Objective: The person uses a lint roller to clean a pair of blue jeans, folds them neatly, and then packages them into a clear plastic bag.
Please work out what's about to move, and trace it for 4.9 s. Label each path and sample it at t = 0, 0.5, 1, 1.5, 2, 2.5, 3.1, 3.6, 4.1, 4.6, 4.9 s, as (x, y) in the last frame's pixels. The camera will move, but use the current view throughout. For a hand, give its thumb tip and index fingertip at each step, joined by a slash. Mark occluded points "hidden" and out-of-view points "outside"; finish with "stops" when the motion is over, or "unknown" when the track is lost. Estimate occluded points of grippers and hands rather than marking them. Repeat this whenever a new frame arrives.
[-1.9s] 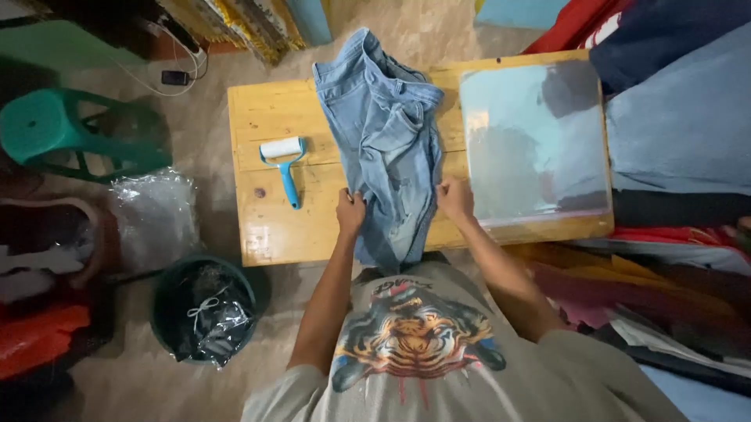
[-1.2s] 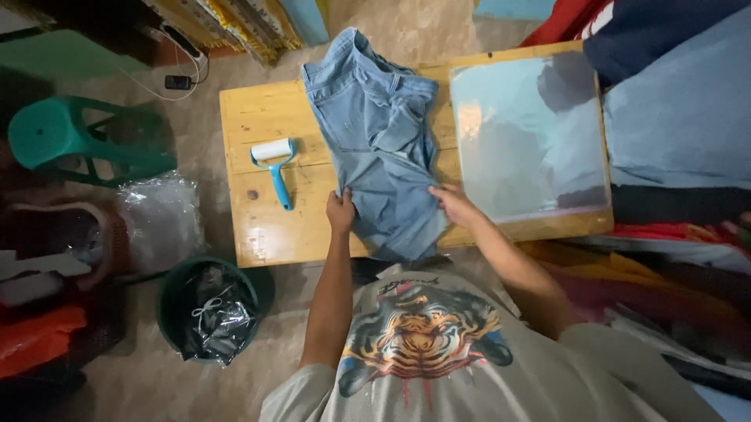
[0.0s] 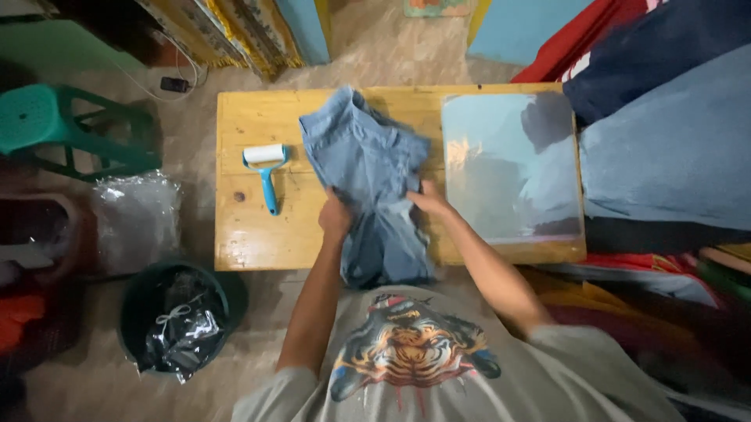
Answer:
blue ripped jeans: (371, 182) (371, 204) (363, 199) (390, 213) (377, 147) (368, 159) (370, 162) (370, 159) (370, 169) (372, 183) (373, 185)
left hand: (342, 205)/(330, 186) (381, 186)/(384, 172) (322, 185)/(326, 174) (264, 181)/(271, 174) (269, 65)/(243, 51) (351, 215)/(317, 203) (391, 215)/(381, 212) (358, 200)/(360, 198) (378, 241)/(365, 225) (369, 276)/(365, 280) (357, 198)/(355, 182)
right hand: (397, 193)/(406, 185) (407, 227)/(388, 220) (420, 193)/(412, 196) (514, 216)/(525, 217) (466, 107)/(478, 92) (404, 210)/(413, 222) (384, 227)/(401, 218) (407, 226)/(407, 208) (404, 249)/(417, 232) (427, 256)/(438, 246) (429, 215)/(435, 223)

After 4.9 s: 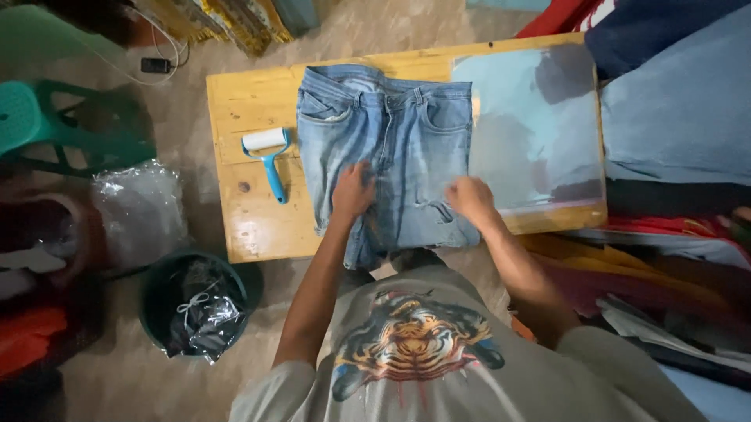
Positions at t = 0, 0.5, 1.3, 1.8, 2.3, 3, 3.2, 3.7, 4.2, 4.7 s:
left hand: (372, 179)/(368, 162) (372, 194)/(367, 175) (373, 189)/(365, 176) (373, 189)/(364, 175) (374, 185)/(365, 174) (374, 183)/(365, 173) (374, 183)/(365, 173) (373, 183)/(364, 173) (353, 154)/(352, 147) (314, 91)/(300, 68)
right hand: (448, 191)/(454, 199) (386, 127)/(383, 120) (396, 118)/(394, 113) (389, 123)/(392, 123) (392, 108)/(404, 116) (398, 115)/(403, 120) (394, 116)/(401, 122) (394, 139)/(401, 104) (399, 126)/(397, 107) (451, 91)/(447, 85)

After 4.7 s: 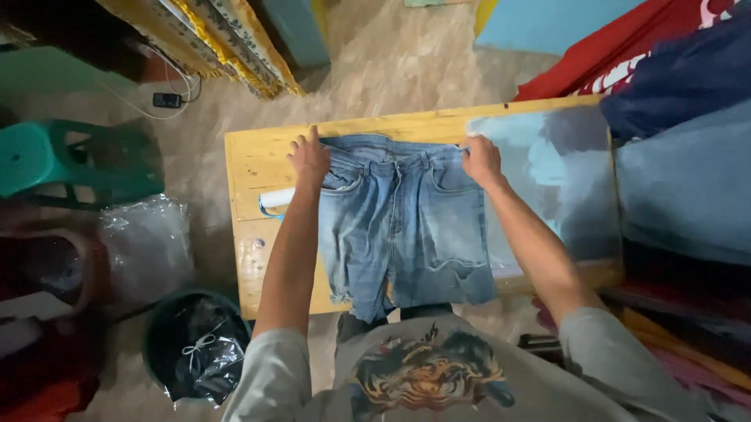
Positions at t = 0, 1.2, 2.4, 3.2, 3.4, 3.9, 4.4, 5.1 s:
blue ripped jeans: (399, 223) (377, 219) stops
blue-handled lint roller: (276, 205) (269, 215) (307, 214) (339, 226) (330, 215) (311, 217) (307, 212) (314, 198)
left hand: (329, 148)/(314, 126) (284, 225)/(256, 222) (315, 238)/(314, 238) (321, 238)/(331, 226) (311, 234)/(320, 217) (289, 231)/(295, 217) (288, 227)/(294, 212) (297, 213)/(307, 196)
right hand: (464, 151)/(460, 144) (367, 206)/(375, 167) (406, 252)/(420, 221) (426, 239)/(425, 225) (415, 233)/(419, 208) stops

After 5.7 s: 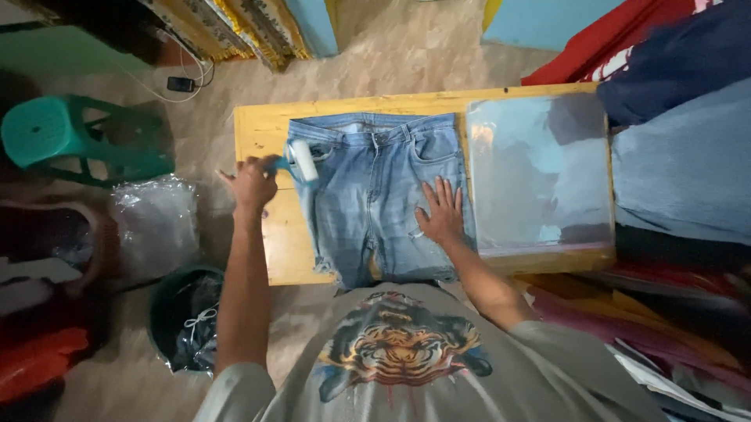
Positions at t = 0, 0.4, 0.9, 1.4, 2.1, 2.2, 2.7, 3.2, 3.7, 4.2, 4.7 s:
blue ripped jeans: (380, 197) (380, 197) (380, 197) (380, 197) (380, 193) (379, 180) (367, 172) stops
blue-handled lint roller: (292, 162) (396, 143) (312, 122) (351, 155) (350, 188) (342, 166) (382, 172) (354, 181) (364, 188) (417, 183) (340, 155)
left hand: (270, 176)/(277, 160) (374, 148)/(388, 134) (287, 134)/(297, 116) (331, 159)/(342, 148) (342, 204)/(333, 188) (337, 185)/(327, 169) (374, 192)/(368, 178) (338, 192)/(340, 176) (345, 200)/(351, 182) (392, 193)/(404, 177) (328, 181)/(323, 162)
right hand: (417, 208)/(423, 182) (418, 209)/(424, 183) (417, 207)/(424, 181) (418, 208)/(423, 181) (392, 229)/(398, 198) (389, 214)/(397, 182) (403, 228)/(426, 189) (419, 223)/(446, 195) (413, 232)/(450, 201) stops

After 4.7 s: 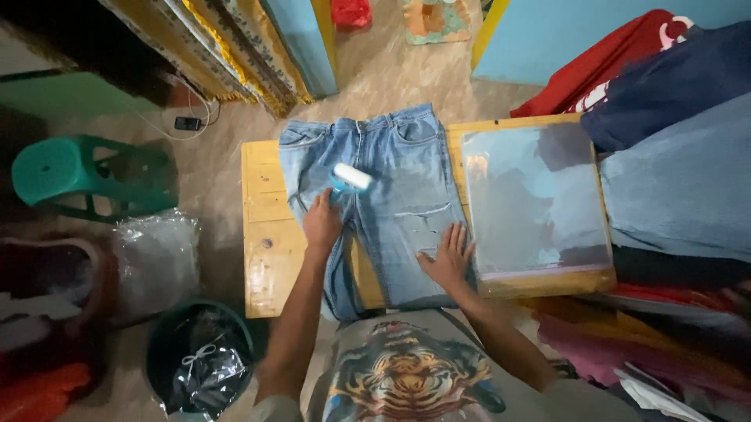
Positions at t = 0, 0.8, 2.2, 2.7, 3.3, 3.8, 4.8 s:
blue ripped jeans: (371, 202) (379, 206) (380, 209) (381, 221) (377, 227) (378, 234) (384, 224)
blue-handled lint roller: (347, 183) (315, 220) (294, 224) (295, 238) (338, 262) (348, 216) (411, 182)
left hand: (336, 208)/(331, 190) (306, 239)/(310, 246) (299, 244)/(296, 246) (295, 265)/(292, 263) (320, 284)/(323, 264) (345, 235)/(334, 222) (395, 194)/(397, 180)
right hand: (417, 256)/(450, 225) (399, 240)/(403, 211) (364, 270)/(360, 255) (375, 294)/(387, 292) (376, 278)/(391, 245) (399, 217)/(409, 197) (433, 213)/(437, 189)

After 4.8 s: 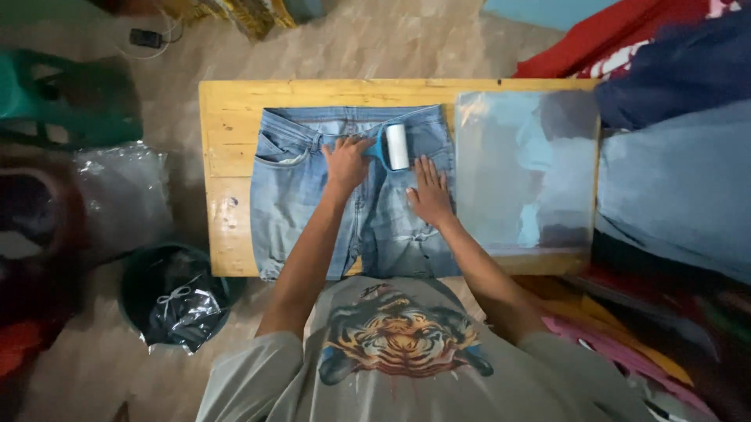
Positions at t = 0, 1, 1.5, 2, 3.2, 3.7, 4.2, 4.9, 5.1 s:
blue ripped jeans: (354, 193) (342, 163) stops
blue-handled lint roller: (387, 148) (283, 83) (323, 169) (389, 178) (352, 186) (362, 213) (377, 224) (266, 248) (263, 243)
left hand: (369, 160)/(372, 144) (286, 102)/(270, 91) (306, 184)/(305, 174) (371, 197)/(374, 176) (333, 183)/(343, 175) (337, 212)/(348, 201) (355, 225)/(365, 215) (255, 270)/(250, 254) (246, 257)/(243, 245)
right hand: (408, 185)/(415, 158) (372, 118)/(383, 85) (364, 197)/(373, 164) (431, 209)/(441, 185) (413, 247)/(439, 213) (407, 266)/(437, 214) (377, 272)/(409, 227) (290, 272)/(290, 224) (305, 268)/(301, 225)

